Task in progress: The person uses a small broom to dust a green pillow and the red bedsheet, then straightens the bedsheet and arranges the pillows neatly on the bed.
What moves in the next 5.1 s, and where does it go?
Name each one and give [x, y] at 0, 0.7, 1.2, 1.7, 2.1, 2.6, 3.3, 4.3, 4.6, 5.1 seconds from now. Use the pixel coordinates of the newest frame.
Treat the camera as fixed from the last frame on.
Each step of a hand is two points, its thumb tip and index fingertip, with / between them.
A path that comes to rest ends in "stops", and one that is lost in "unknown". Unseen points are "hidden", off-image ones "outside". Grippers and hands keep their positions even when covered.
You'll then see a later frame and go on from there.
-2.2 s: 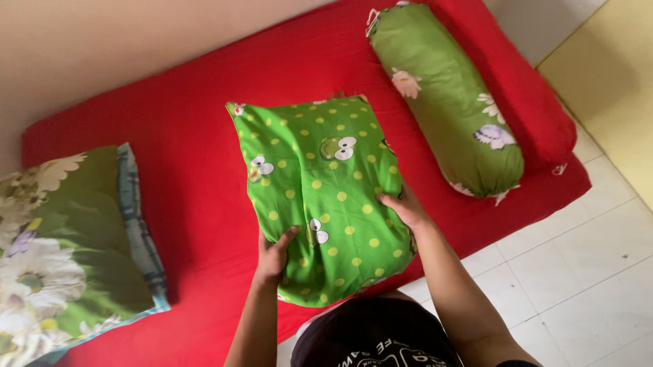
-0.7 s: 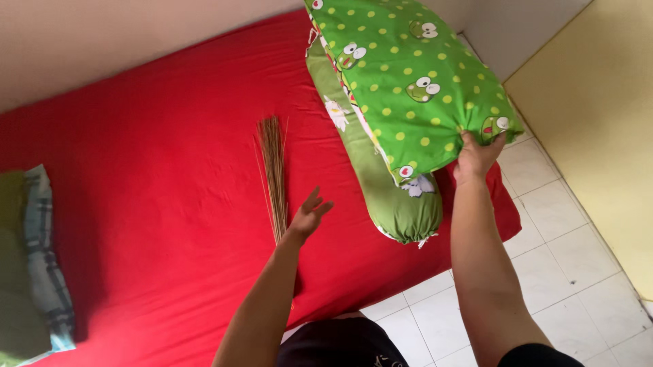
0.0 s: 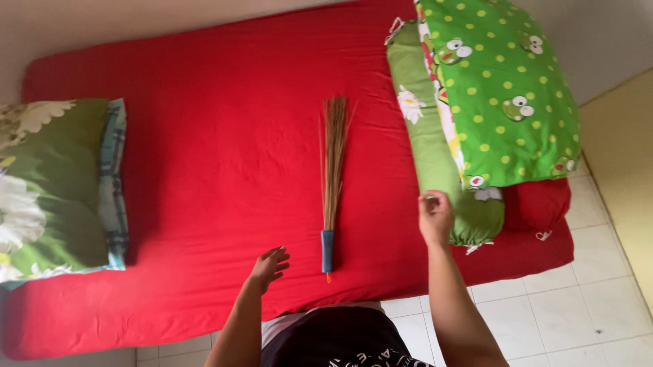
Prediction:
green floral pillow: [46, 189] [46, 189] [63, 167] [56, 156] [104, 137] [259, 124] [287, 151] stops
blue plaid pillow: [114, 186] [114, 186] [114, 186] [114, 186] [114, 186] [114, 186] [114, 186] [77, 168] [68, 153] [160, 73]
left hand: [281, 249]/[282, 248] [157, 255]/[157, 259] [86, 215]/[100, 231] [88, 183]/[68, 182] [134, 140]/[119, 133] [272, 167]/[261, 162] [181, 252]/[183, 258] [136, 208]/[131, 210] [119, 144]/[109, 138] [211, 107]/[195, 100]
right hand: [421, 200]/[425, 196] [325, 250]/[340, 242] [317, 248]/[326, 242] [318, 237]/[325, 229] [336, 236]/[343, 229] [359, 238]/[366, 233] [313, 225]/[326, 224] [321, 218]/[350, 216] [330, 221]/[352, 220] [368, 243]/[375, 242]

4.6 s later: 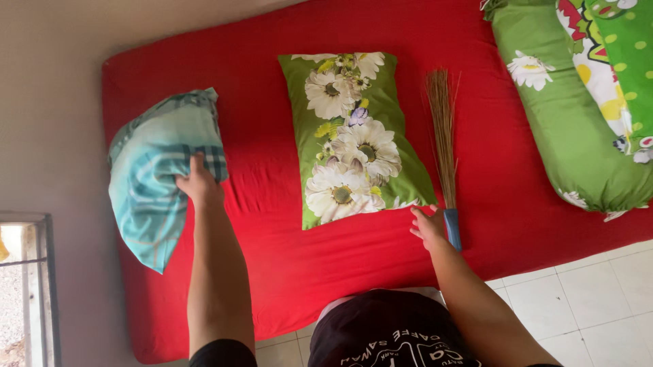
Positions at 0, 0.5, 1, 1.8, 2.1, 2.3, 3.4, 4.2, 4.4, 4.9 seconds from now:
blue plaid pillow: [163, 173] [298, 75] [360, 117] [405, 227] stops
left hand: [198, 155]/[183, 148] [320, 104]/[301, 97] [359, 196]/[343, 192] [323, 360]/[321, 359] [344, 342]/[344, 338] [350, 338]/[350, 334] [392, 309]/[384, 305] [331, 325]/[324, 324] [326, 331]/[317, 331] [310, 337]/[300, 336]
right hand: [413, 210]/[431, 206] [458, 228]/[459, 226] [456, 243]/[451, 242] [436, 272]/[435, 276] [455, 296]/[452, 297] [455, 301]/[450, 300] [468, 291]/[445, 280] [424, 288]/[419, 287] [406, 294]/[403, 294] [376, 307]/[373, 306]

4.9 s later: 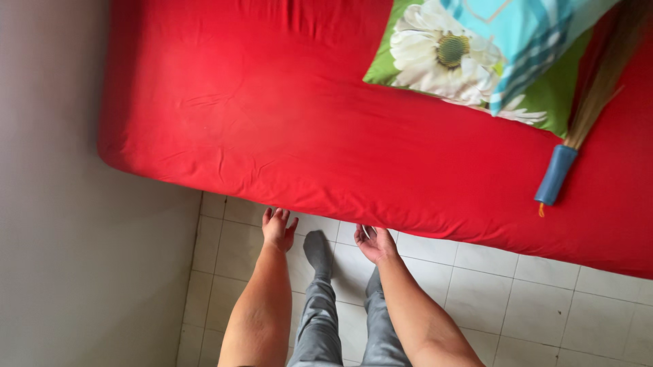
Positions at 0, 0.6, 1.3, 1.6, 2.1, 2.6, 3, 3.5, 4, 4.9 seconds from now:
small stick broom with blue handle: [590, 110] [590, 110] [590, 110] [590, 110] [590, 110] [626, 61] [651, 90] outside [235, 197] [249, 223]
red bedsheet: [352, 117] [343, 122] [501, 138] stops
left hand: [280, 210]/[270, 207] [280, 202]/[280, 202] [272, 199]/[279, 201] [290, 215]/[295, 215] [294, 185]/[300, 186] [337, 180]/[339, 181] [338, 192]/[341, 192] [302, 211]/[307, 211] [227, 257]/[237, 255] [239, 248]/[249, 246]
right hand: [372, 217]/[368, 217] [346, 215]/[343, 217] [392, 219]/[385, 217] [446, 217]/[442, 213] [485, 210]/[494, 210] [491, 179]/[521, 170] [521, 193]/[521, 200] [473, 178]/[498, 160] [342, 243]/[349, 223] [358, 225]/[356, 205]

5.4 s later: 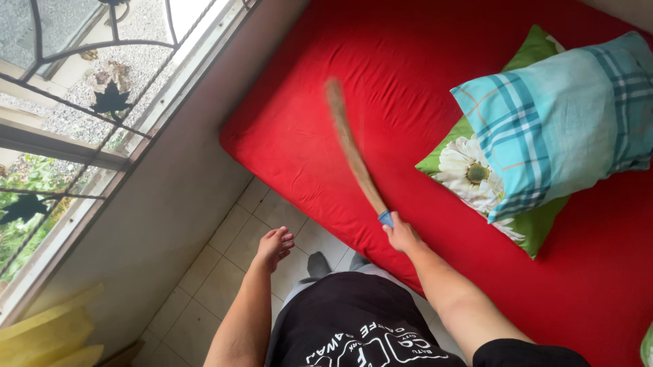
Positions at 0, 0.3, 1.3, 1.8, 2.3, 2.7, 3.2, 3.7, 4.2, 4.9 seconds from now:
small stick broom with blue handle: [356, 163] [329, 159] [353, 164] [403, 113] [414, 107] [360, 135] [380, 86] [395, 88] [375, 65] [340, 48]
left hand: [285, 228]/[289, 229] [290, 226]/[293, 227] [318, 237]/[320, 240] [320, 238]/[323, 241] [314, 226]/[316, 229] [300, 205]/[301, 208] [293, 168]/[293, 173] [278, 186]/[276, 166] [272, 182]/[272, 176] [334, 148]/[337, 161]
right hand: [386, 224]/[392, 216] [385, 217]/[389, 208] [395, 216]/[394, 206] [400, 184]/[405, 179] [411, 184]/[419, 174] [382, 202]/[386, 190] [369, 186]/[381, 173] [370, 181]/[388, 175] [370, 174]/[389, 166] [346, 164]/[353, 152]

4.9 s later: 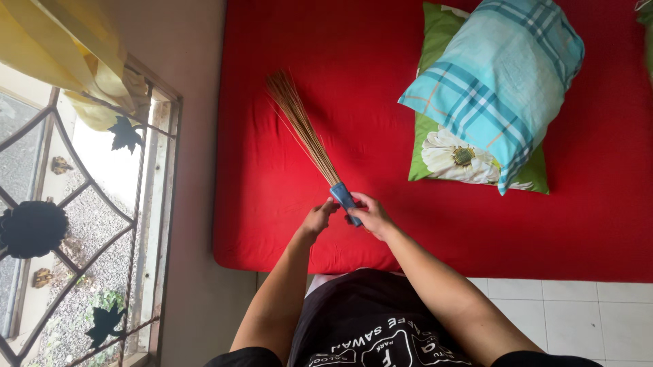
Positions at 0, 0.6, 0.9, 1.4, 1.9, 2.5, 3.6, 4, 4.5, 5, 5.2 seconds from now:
small stick broom with blue handle: [316, 153] [316, 160] [284, 151] [247, 167] [248, 182] [263, 180] [275, 138] [249, 138] [307, 138] [295, 119] [294, 136]
left hand: [329, 201]/[337, 207] [305, 225]/[296, 232] [296, 214]/[290, 224] [261, 225]/[256, 234] [255, 242]/[250, 249] [256, 241]/[250, 248] [275, 194]/[269, 205] [257, 197]/[251, 207] [281, 192]/[273, 201] [277, 183]/[270, 193] [271, 189]/[262, 197]
right hand: [351, 211]/[349, 196] [375, 237]/[376, 210] [373, 233]/[375, 209] [376, 233]/[379, 209] [364, 240]/[377, 221] [365, 241]/[374, 230] [367, 235]/[368, 234] [370, 230]/[373, 226] [372, 225]/[380, 207] [373, 222]/[380, 212] [373, 219]/[379, 214]

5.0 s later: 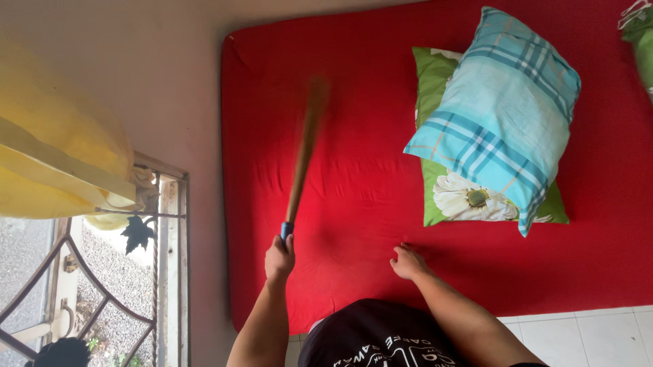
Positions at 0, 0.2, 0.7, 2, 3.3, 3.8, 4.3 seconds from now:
small stick broom with blue handle: [301, 168] [301, 183] [260, 186] [372, 155] [318, 62] [333, 48] [358, 50]
left hand: [291, 235]/[285, 244] [285, 241]/[277, 249] [282, 229]/[291, 232] [309, 270]/[294, 267] [320, 204]/[301, 192] stops
right hand: [391, 259]/[396, 246] [391, 256]/[395, 249] [379, 247]/[379, 247] [379, 212]/[385, 215] [348, 95]/[347, 91] [353, 88]/[352, 84] [364, 91]/[367, 88]

